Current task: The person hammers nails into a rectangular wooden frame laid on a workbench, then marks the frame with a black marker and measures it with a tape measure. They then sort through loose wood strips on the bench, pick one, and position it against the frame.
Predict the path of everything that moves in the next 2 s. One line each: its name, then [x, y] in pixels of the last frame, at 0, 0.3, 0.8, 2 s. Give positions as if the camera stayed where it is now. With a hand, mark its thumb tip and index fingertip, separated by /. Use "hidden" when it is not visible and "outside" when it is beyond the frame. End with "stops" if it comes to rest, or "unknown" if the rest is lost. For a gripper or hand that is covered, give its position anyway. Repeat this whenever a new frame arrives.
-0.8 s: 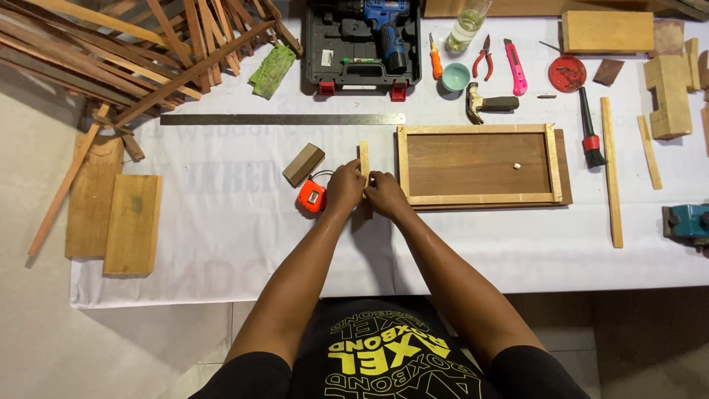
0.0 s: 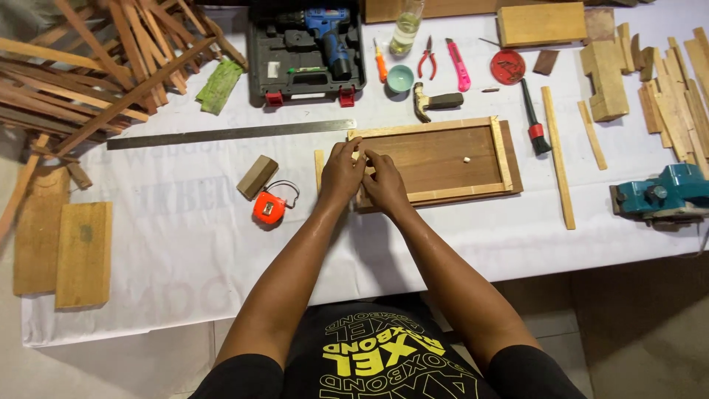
left hand: [363, 156]/[360, 139] [434, 162]/[430, 148] [480, 198]/[480, 192] [506, 174]/[510, 160]
right hand: [363, 173]/[368, 149] [431, 171]/[433, 155] [495, 171]/[492, 153] [509, 168]/[510, 152]

